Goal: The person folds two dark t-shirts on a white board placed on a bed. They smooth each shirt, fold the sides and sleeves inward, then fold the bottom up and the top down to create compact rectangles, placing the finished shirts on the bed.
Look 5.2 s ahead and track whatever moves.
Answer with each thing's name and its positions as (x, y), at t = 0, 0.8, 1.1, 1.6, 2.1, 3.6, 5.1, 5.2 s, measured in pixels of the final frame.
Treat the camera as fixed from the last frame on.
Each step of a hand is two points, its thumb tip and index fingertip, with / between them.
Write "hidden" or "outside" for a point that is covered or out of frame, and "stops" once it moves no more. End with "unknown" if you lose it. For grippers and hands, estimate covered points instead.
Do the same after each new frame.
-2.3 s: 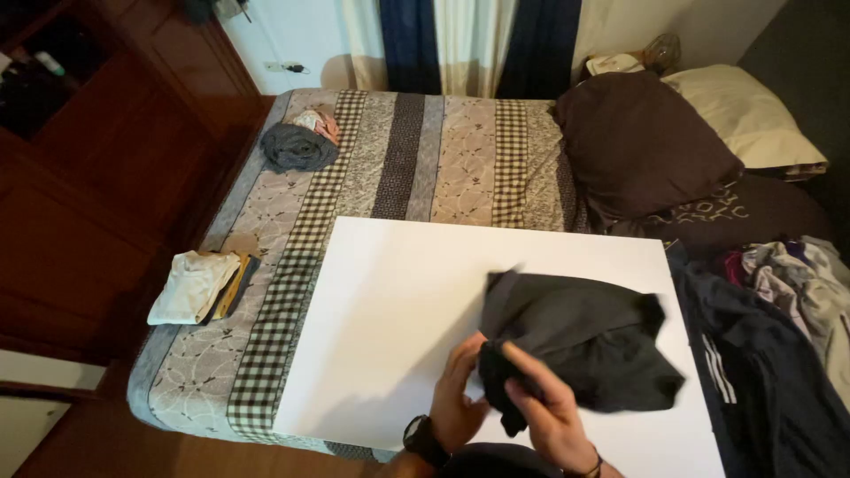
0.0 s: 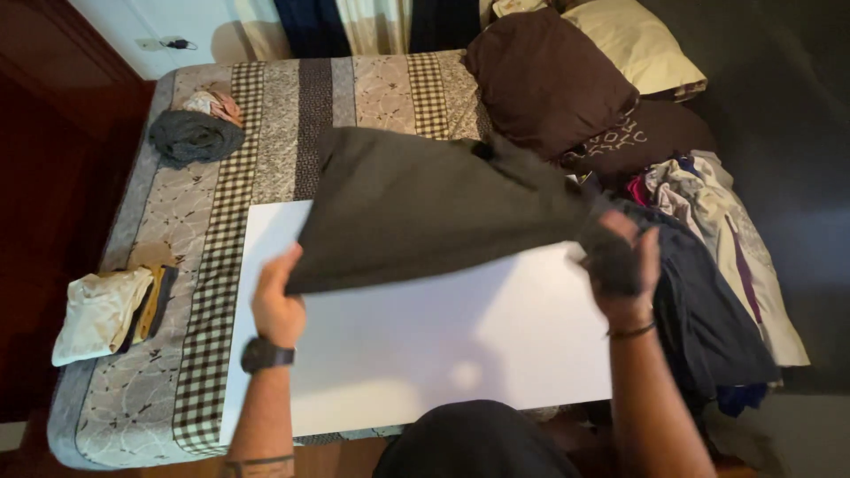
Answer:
dark t-shirt: (432, 206) (438, 284) (436, 282) (437, 285) (438, 275) (438, 252) (439, 281) (439, 281)
left hand: (288, 292)/(298, 249) (278, 390)/(297, 371) (289, 349)/(288, 337) (349, 264)/(331, 253) (331, 215)/(314, 206) (348, 206)/(328, 199) (321, 374)/(300, 352) (320, 380)/(303, 356)
right hand: (632, 227)/(605, 226) (579, 349)/(588, 354) (586, 286)/(588, 297) (564, 245)/(572, 249) (554, 195)/(563, 194) (528, 194)/(539, 179) (568, 313)/(583, 288) (569, 322)/(582, 295)

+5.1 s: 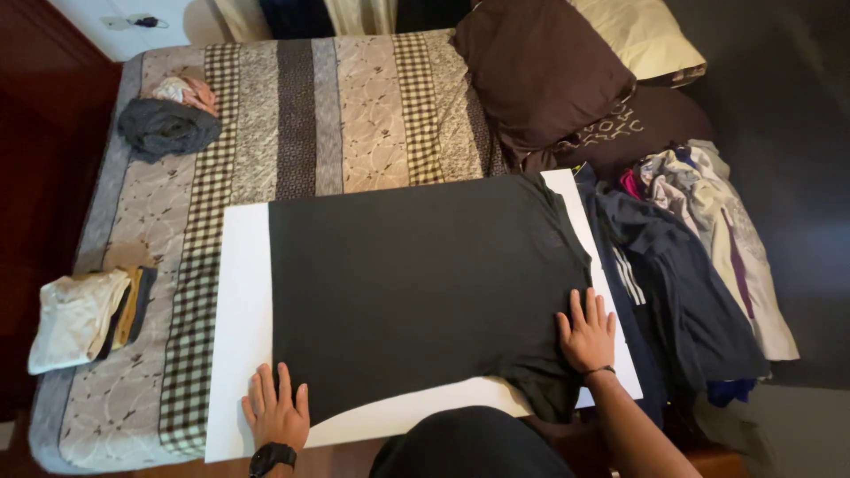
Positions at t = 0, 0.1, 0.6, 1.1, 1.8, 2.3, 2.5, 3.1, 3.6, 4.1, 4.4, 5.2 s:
dark t-shirt: (425, 288) (425, 288) (435, 288) (431, 309) (424, 268) (419, 261) (419, 256) (419, 253) (426, 259) (429, 289) stops
left hand: (304, 388)/(281, 366) (303, 395)/(284, 371) (326, 442)/(304, 396) (282, 451)/(295, 432) (266, 324)/(264, 323) (269, 294)/(271, 299) (269, 289)/(273, 294) (275, 282)/(261, 282) (337, 333)/(313, 309) (329, 387)/(303, 356) (314, 371)/(298, 351) (317, 328)/(308, 317)
right hand: (558, 318)/(575, 292) (559, 327)/(573, 299) (558, 422)/(550, 365) (605, 420)/(566, 393) (571, 282)/(570, 270) (555, 249)/(557, 248) (555, 243)/(558, 245) (554, 238)/(567, 236) (528, 297)/(549, 273) (540, 336)/(556, 305) (517, 330)/(517, 309) (473, 317)/(471, 304)

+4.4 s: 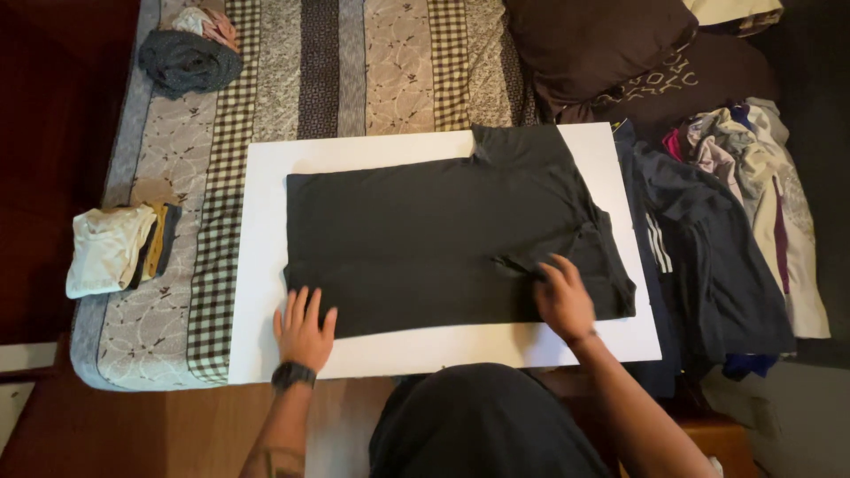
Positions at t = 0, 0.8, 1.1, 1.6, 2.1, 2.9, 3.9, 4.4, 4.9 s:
left hand: (334, 311)/(319, 291) (337, 271)/(329, 259) (356, 303)/(330, 276) (346, 299)/(325, 280) (539, 256)/(529, 233) (559, 223)/(546, 211) (520, 259)/(515, 275) (508, 267)/(502, 267) (503, 286)/(501, 272)
right hand: (539, 286)/(541, 265) (495, 270)/(494, 257) (475, 301)/(472, 274) (580, 305)/(575, 290) (606, 319)/(614, 309) (613, 310)/(620, 306) (564, 252)/(557, 255) (571, 247)/(562, 255) (569, 255)/(568, 262)

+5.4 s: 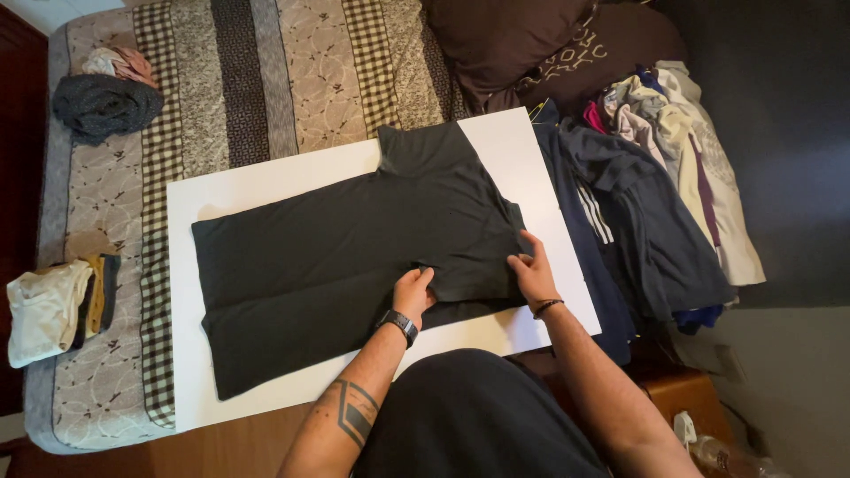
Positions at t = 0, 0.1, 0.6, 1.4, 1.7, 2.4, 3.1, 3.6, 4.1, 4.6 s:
dark t-shirt: (368, 259) (369, 261) (370, 260) (374, 259) (374, 261) (384, 271) stops
left hand: (437, 269)/(434, 269) (437, 273)/(425, 268) (432, 284)/(420, 258) (372, 335)/(348, 308) (335, 344)/(305, 320) (267, 352)/(248, 333) (235, 318)/(230, 311) (306, 357)/(268, 327) (242, 375)/(225, 371) (229, 380)/(227, 372)
right hand: (510, 259)/(518, 235) (503, 262)/(507, 236) (507, 254)/(510, 232) (533, 279)/(553, 265) (541, 285)/(554, 281) (500, 282)/(506, 262) (433, 279)/(433, 267) (385, 339)/(373, 307) (394, 368)/(379, 346) (397, 363)/(382, 338)

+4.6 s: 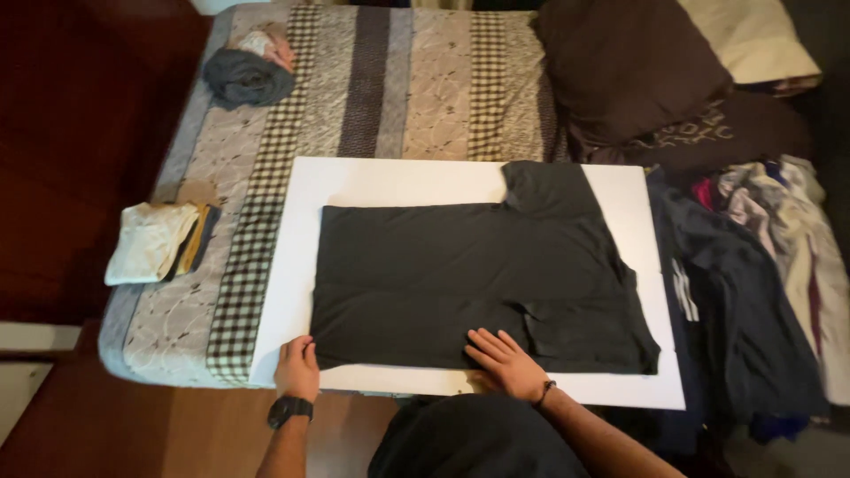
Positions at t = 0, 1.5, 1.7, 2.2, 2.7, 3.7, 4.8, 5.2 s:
dark t-shirt: (478, 285) (482, 295) (479, 293) (478, 285) (484, 281) (477, 304) stops
left hand: (309, 346)/(309, 338) (382, 238)/(364, 222) (377, 219)/(360, 205) (364, 208)/(357, 192) (359, 211)/(360, 207) (340, 285)/(344, 269) (330, 302)/(338, 287) (330, 304)/(336, 288)
right hand: (476, 376)/(466, 347) (565, 233)/(578, 215) (565, 213)/(573, 194) (583, 198)/(596, 178) (597, 202)/(599, 195) (610, 310)/(613, 297) (623, 297)/(631, 300) (617, 261)/(621, 251)

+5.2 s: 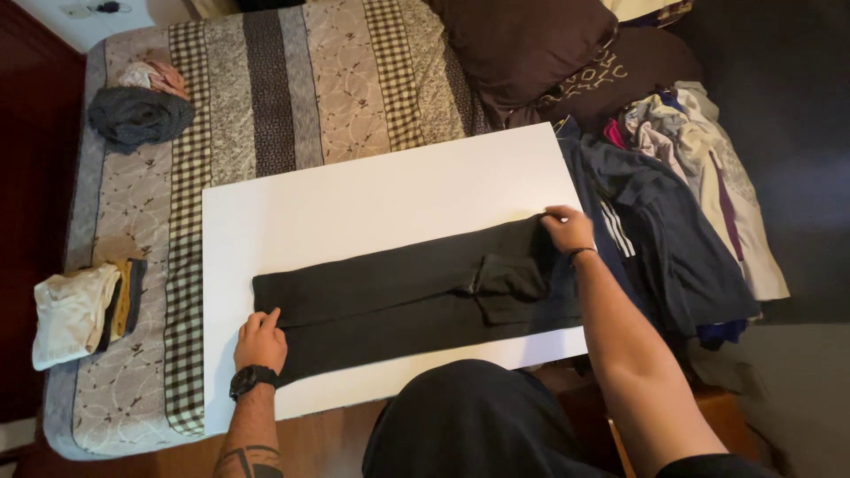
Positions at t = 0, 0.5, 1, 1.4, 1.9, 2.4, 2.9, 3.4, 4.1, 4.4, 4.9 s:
dark t-shirt: (418, 295) (426, 295) (425, 300) (423, 299) (416, 297) (400, 294) stops
left hand: (274, 329)/(277, 311) (273, 327)/(278, 313) (259, 335)/(266, 325) (267, 336)/(271, 325) (313, 300)/(287, 288) (299, 299)/(274, 286) (457, 323)/(458, 297) (460, 287)/(459, 282) (452, 276)/(450, 259) (447, 279)/(458, 265) (446, 281)/(451, 256)
right hand: (545, 215)/(547, 206) (483, 293)/(472, 262) (489, 301)/(491, 291) (498, 270)/(501, 263) (543, 221)/(550, 206) (547, 226)/(550, 212) (520, 304)/(519, 287) (533, 302)/(534, 295) (526, 267)/(528, 227) (524, 264)/(529, 231) (540, 264)/(522, 234)

